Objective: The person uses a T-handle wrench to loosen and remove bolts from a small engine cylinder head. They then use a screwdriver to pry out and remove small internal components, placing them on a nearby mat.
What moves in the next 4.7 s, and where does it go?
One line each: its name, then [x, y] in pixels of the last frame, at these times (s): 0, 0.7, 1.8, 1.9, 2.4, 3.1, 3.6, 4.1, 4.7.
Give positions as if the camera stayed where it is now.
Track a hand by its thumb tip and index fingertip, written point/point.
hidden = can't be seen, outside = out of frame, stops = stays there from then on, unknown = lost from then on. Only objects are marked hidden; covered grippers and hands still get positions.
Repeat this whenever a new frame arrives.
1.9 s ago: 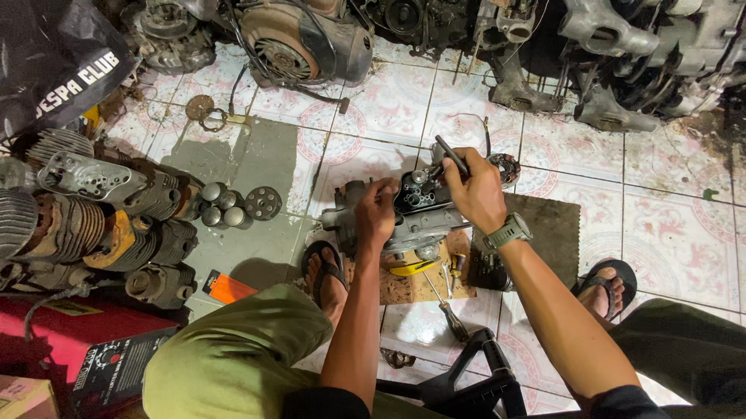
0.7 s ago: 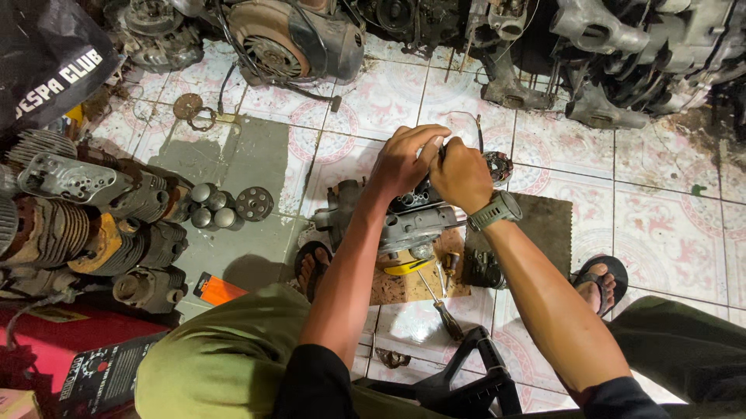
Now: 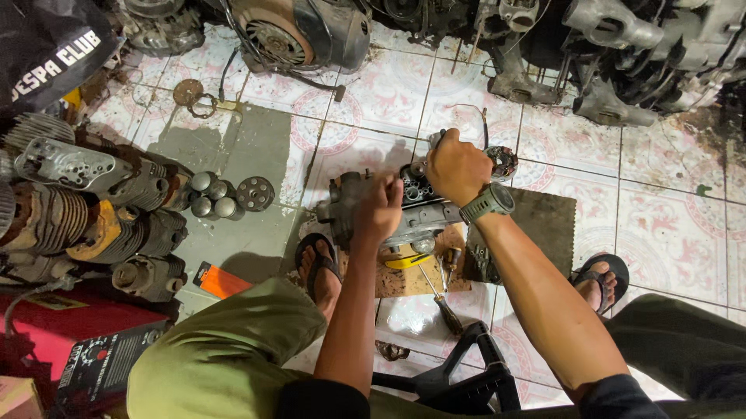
metal T-handle wrench: [443, 137] [434, 139] [442, 153] [447, 158] [444, 159] [443, 160] [445, 158] [443, 162] [447, 155]
left hand: [404, 181]/[398, 180] [399, 200]/[396, 180] [433, 173]/[438, 161] [432, 171]/[433, 162] [434, 177]/[429, 167] [429, 172]/[435, 162] [425, 166]/[437, 154] [426, 183]/[432, 169] [424, 173]/[437, 170]
right hand: [436, 152]/[449, 150] [437, 164]/[444, 158] [449, 169]/[453, 143] [443, 170]/[445, 149] [445, 167]/[440, 152] [441, 176]/[444, 157] [435, 164]/[440, 158] [431, 170]/[440, 163] [438, 164]/[438, 164]

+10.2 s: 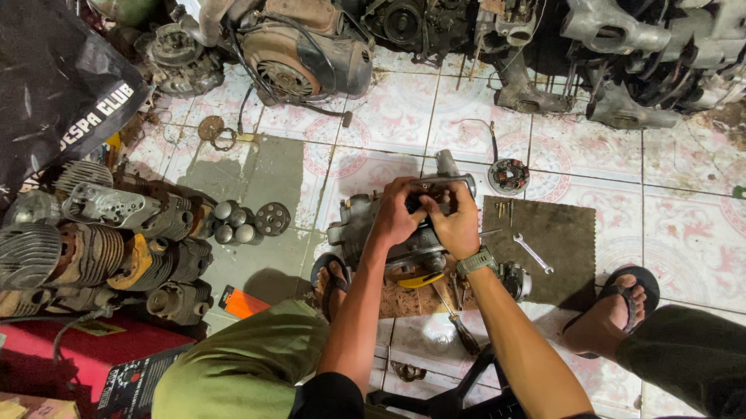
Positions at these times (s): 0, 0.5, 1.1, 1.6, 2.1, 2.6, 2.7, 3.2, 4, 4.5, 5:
metal T-handle wrench: [438, 180] [439, 182] [439, 183] [437, 184] [437, 186] [437, 185] [434, 185] [438, 182] [438, 182] [439, 181] [463, 173]
left hand: [425, 203]/[424, 193] [425, 203]/[422, 188] [427, 201]/[422, 186] [425, 202]/[423, 188] [427, 203]/[425, 193] [426, 203]/[424, 193] [429, 202]/[425, 194] [427, 203]/[424, 193] [429, 200]/[429, 191] [424, 203]/[427, 192] [412, 195]/[424, 188]
right hand: [425, 197]/[432, 188] [426, 195]/[431, 188] [428, 196]/[432, 188] [427, 196]/[430, 191] [425, 193]/[429, 191] [423, 195]/[427, 189] [425, 195]/[427, 190] [427, 196]/[432, 190] [432, 195]/[430, 192] [433, 194]/[428, 191] [449, 187]/[441, 182]

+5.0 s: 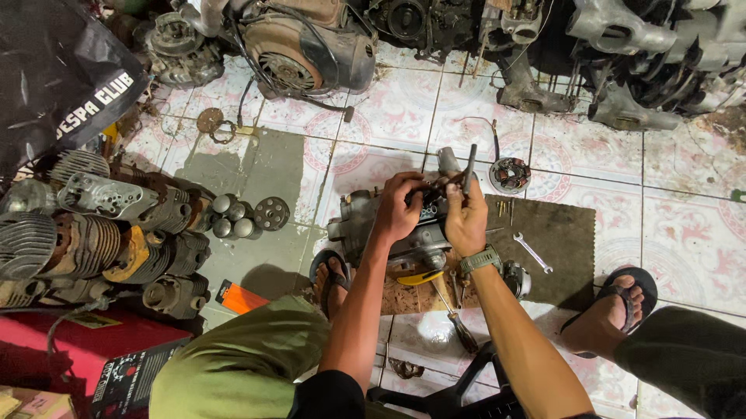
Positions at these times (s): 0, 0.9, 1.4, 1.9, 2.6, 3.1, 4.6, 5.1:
metal T-handle wrench: [469, 170] [408, 143] [408, 147] [430, 152] [489, 130] [494, 132] [413, 173] [406, 185]
left hand: [416, 191]/[428, 184] [417, 185]/[415, 173] [417, 184]/[417, 172] [435, 186]/[438, 172] [485, 175]/[485, 167] [488, 174]/[488, 166] [397, 200]/[403, 188] [397, 208]/[400, 197]
right hand: [455, 184]/[447, 178] [426, 202]/[432, 199] [438, 194]/[439, 192] [519, 203]/[517, 202] [505, 217]/[510, 205] [491, 216]/[493, 202] [433, 176]/[423, 168] [426, 188]/[419, 183]

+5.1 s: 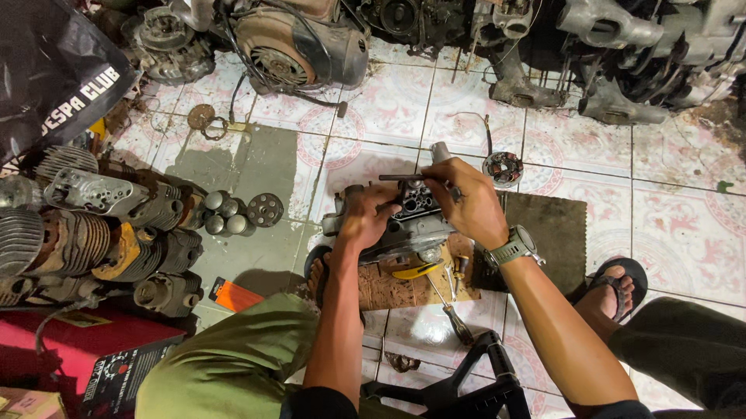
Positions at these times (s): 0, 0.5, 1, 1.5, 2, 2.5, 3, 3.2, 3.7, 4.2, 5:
metal T-handle wrench: [407, 177] [411, 182] [418, 179] [560, 168] [485, 237] [477, 226] stops
left hand: [397, 201]/[401, 190] [402, 204]/[408, 193] [405, 204]/[409, 191] [443, 192]/[451, 179] [409, 184]/[415, 175] [405, 185]/[413, 175] [404, 186]/[413, 177] [402, 187]/[409, 178] [366, 216]/[369, 201] [328, 249]/[334, 248] [359, 190]/[365, 181]
right hand: [428, 179]/[421, 174] [434, 188]/[429, 179] [433, 191]/[431, 175] [545, 173]/[560, 168] [484, 236]/[495, 238] [476, 232]/[488, 239] [490, 237]/[487, 239] [457, 276]/[450, 250] [379, 353]/[381, 351] [383, 342]/[380, 338] [434, 280]/[429, 272]

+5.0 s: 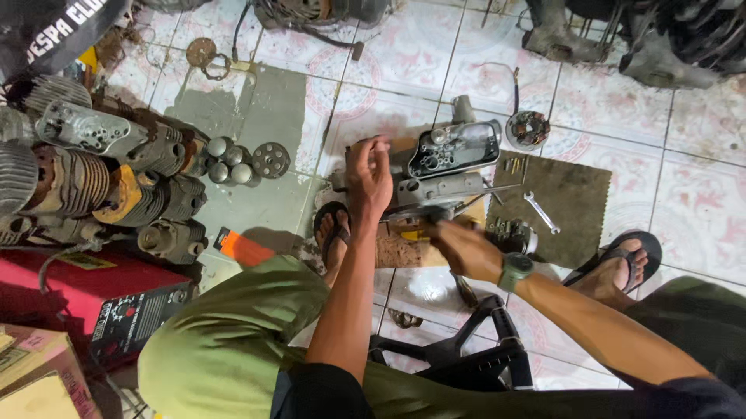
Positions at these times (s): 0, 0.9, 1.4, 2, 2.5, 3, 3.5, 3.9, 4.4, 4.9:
stubby yellow and black screwdriver: [471, 231] [471, 231] [466, 227] [503, 215] [504, 188] [518, 188] [543, 177] [537, 184] [522, 190] [523, 177]
left hand: [377, 145]/[384, 134] [447, 135]/[448, 137] [417, 140]/[426, 132] [418, 138]/[426, 131] [482, 172]/[487, 160] [499, 182]/[503, 174] [501, 167]/[509, 165] [517, 178]/[516, 167] [510, 185]/[508, 183] [497, 168]/[498, 162]
right hand: [446, 244]/[442, 235] [528, 163]/[525, 160] [454, 236]/[460, 234] [489, 218]/[508, 218] [528, 205]/[501, 178] [506, 193]/[511, 181] [535, 187]/[536, 167] [533, 193]/[535, 175] [514, 198]/[515, 187] [516, 193]/[511, 176]

